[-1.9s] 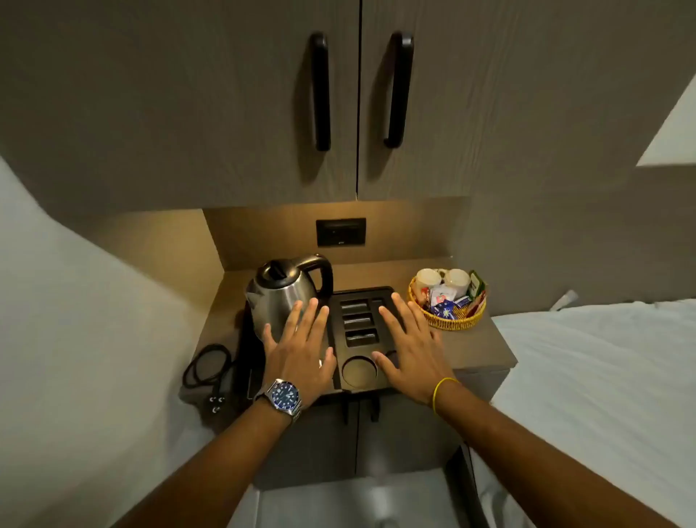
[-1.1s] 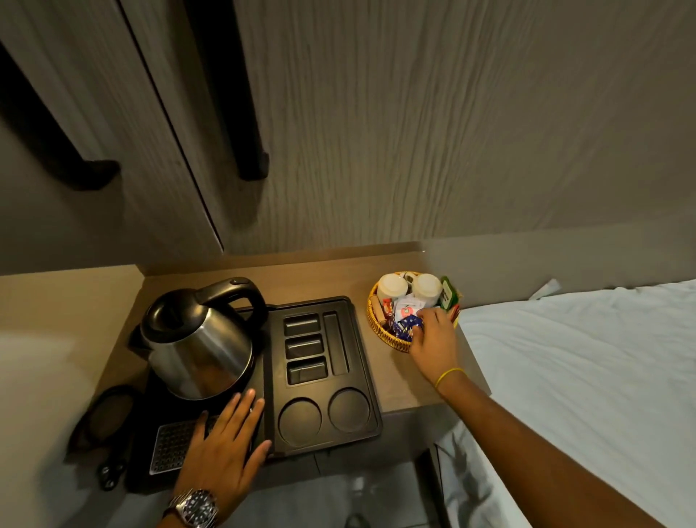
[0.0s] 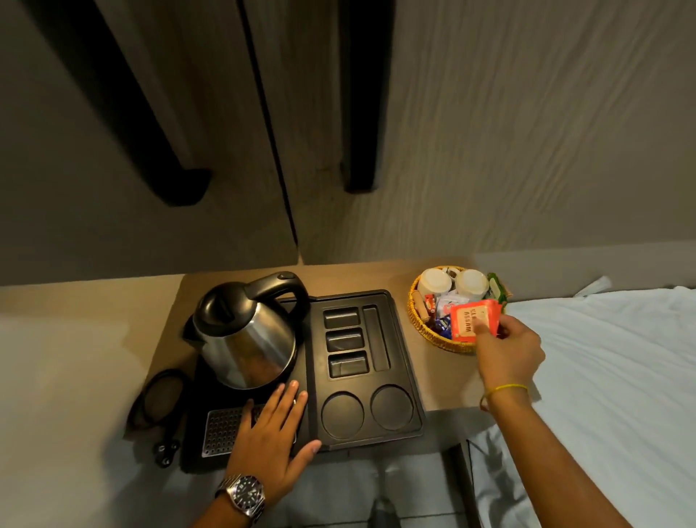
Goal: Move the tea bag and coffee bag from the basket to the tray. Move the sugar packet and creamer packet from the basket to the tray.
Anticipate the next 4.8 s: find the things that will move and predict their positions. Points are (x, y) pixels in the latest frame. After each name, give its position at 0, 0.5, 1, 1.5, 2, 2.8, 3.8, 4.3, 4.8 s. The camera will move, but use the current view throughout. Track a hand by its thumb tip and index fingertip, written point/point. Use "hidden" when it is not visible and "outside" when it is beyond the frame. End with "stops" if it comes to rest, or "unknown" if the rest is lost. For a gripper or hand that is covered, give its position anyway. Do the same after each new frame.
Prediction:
red tea bag packets: (474, 320) (345, 298) (339, 307) (337, 309) (339, 301) stops
green tea bag packets: (496, 288) (496, 288) (496, 288) (496, 288) (493, 281) (471, 276) (336, 332) (343, 329) (343, 329)
right hand: (471, 318)/(474, 314) (351, 299)/(347, 293) (346, 308)/(343, 298) (339, 310)/(344, 292) (492, 282)/(505, 284) (470, 281)/(470, 274) (343, 334)/(342, 317) (428, 296)/(428, 287) (453, 311)/(457, 292)

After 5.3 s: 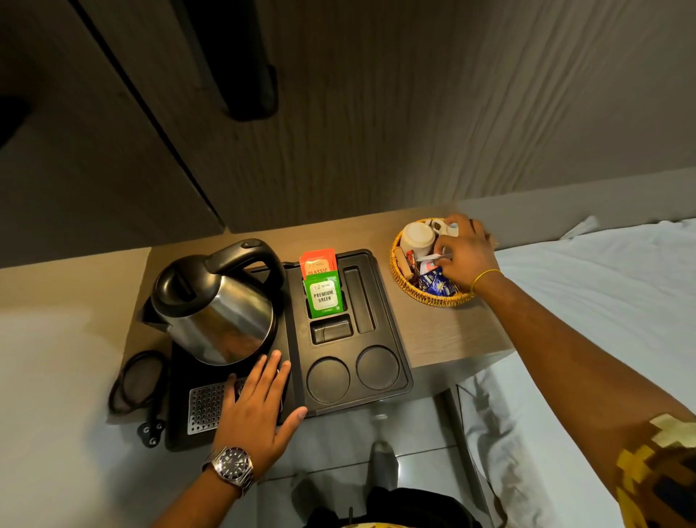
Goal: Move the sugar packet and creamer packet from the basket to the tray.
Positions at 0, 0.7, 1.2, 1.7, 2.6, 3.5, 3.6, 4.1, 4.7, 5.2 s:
white sugar packets: (431, 260) (344, 298) (332, 324) stops
blue creamer packets: (433, 283) (433, 283) (433, 283) (433, 283) (433, 283) (435, 281) (441, 279) (383, 295) (359, 323) (360, 314)
right hand: (439, 263)/(441, 258) (356, 301)/(357, 294) (339, 325)/(330, 317) (340, 337)/(334, 316) (426, 267)/(418, 269) (442, 293)/(425, 278) (444, 292)/(432, 281) (386, 306)/(378, 298) (365, 343)/(359, 322) (366, 339)/(363, 321)

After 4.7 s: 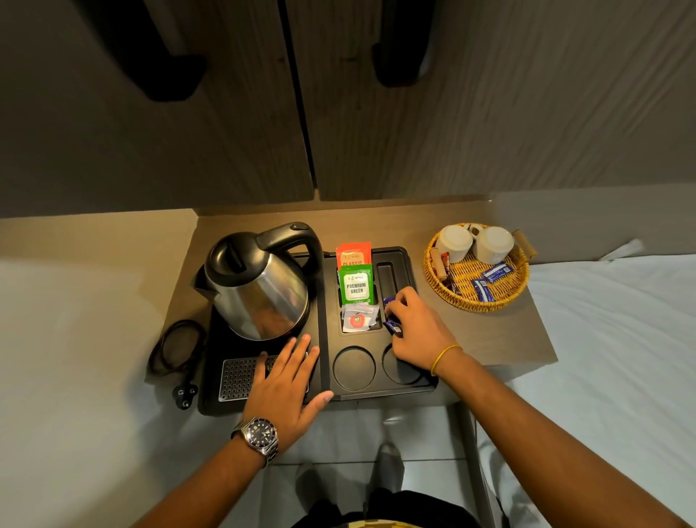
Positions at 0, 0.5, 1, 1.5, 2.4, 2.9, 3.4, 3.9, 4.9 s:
red coffee sachets: (446, 265) (446, 265) (446, 265) (446, 265) (446, 265) (446, 259) (452, 262) (441, 230) (389, 277)
right hand: (394, 337)/(390, 317) (395, 333)/(393, 316) (404, 315)/(396, 304) (395, 311)/(389, 285) (413, 282)/(405, 272) (444, 261)/(447, 275) (448, 269)/(452, 272) (431, 243)/(433, 228) (397, 281)/(389, 274)

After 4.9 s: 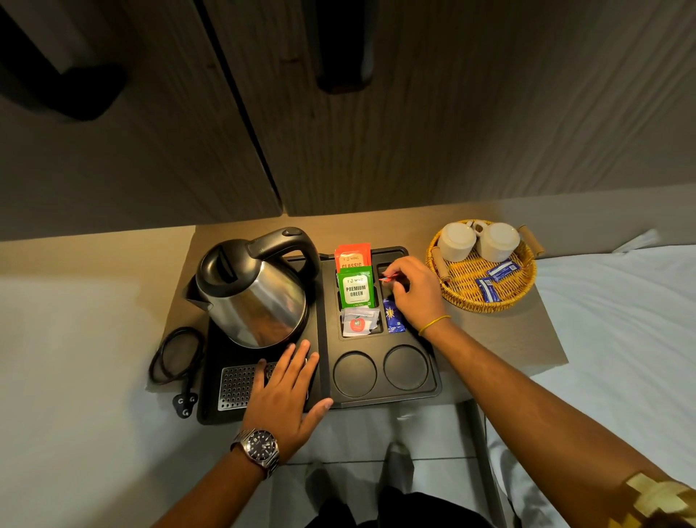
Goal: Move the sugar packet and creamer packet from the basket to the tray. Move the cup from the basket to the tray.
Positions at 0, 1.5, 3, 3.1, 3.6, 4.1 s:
white cup: (457, 242) (457, 242) (355, 347) (344, 364) (344, 374) (351, 373)
left hand: (327, 394)/(312, 356) (328, 395)/(313, 356) (329, 417)/(309, 357) (324, 418)/(309, 356) (290, 422)/(308, 356) (274, 428)/(305, 359)
right hand: (397, 283)/(388, 277) (393, 287)/(384, 283) (361, 378)/(339, 324) (356, 393)/(330, 344) (360, 410)/(329, 356) (417, 283)/(420, 254)

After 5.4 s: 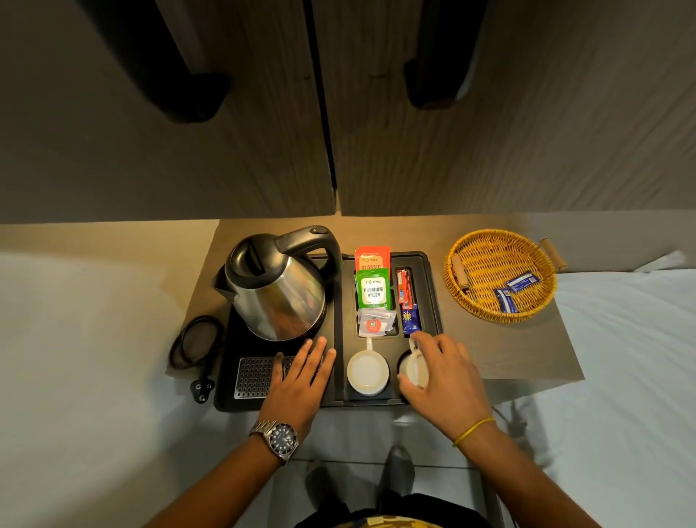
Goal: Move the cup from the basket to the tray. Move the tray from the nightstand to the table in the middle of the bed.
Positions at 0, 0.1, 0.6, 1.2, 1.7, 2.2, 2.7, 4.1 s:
red tea bag packets: (372, 259) (372, 259) (372, 259) (372, 259) (374, 264) (379, 276) (418, 312) hidden
green tea bag packets: (373, 290) (373, 290) (373, 290) (373, 290) (374, 293) (378, 306) (414, 346) hidden
white sugar packets: (375, 322) (375, 322) (375, 322) (375, 322) (369, 329) (371, 344) (402, 393) hidden
blue creamer packets: (410, 319) (410, 319) (410, 319) (410, 319) (408, 326) (413, 342) (448, 399) hidden
red coffee sachets: (405, 287) (405, 287) (405, 287) (405, 287) (404, 294) (409, 307) (447, 356) hidden
white cup: (368, 371) (368, 371) (368, 371) (368, 371) (366, 377) (371, 394) (395, 451) hidden
white cup: (414, 368) (414, 367) (413, 366) (422, 367) (424, 374) (435, 393) (469, 465) hidden
black serving tray: (334, 330) (334, 330) (334, 330) (336, 331) (336, 337) (342, 349) (360, 391) hidden
steel electric kettle: (274, 286) (274, 286) (274, 286) (274, 286) (275, 285) (275, 297) (307, 316) hidden
left hand: (287, 423)/(320, 359) (287, 423)/(320, 358) (299, 424)/(323, 355) (231, 367)/(190, 360) (225, 362)/(215, 373) (243, 382)/(246, 385) (251, 407)/(259, 395) unknown
right hand: (400, 377)/(413, 337) (399, 376)/(412, 335) (394, 373)/(417, 336) (422, 363)/(446, 354) (422, 373)/(429, 369) (427, 394)/(423, 376) (468, 479)/(459, 442) unknown

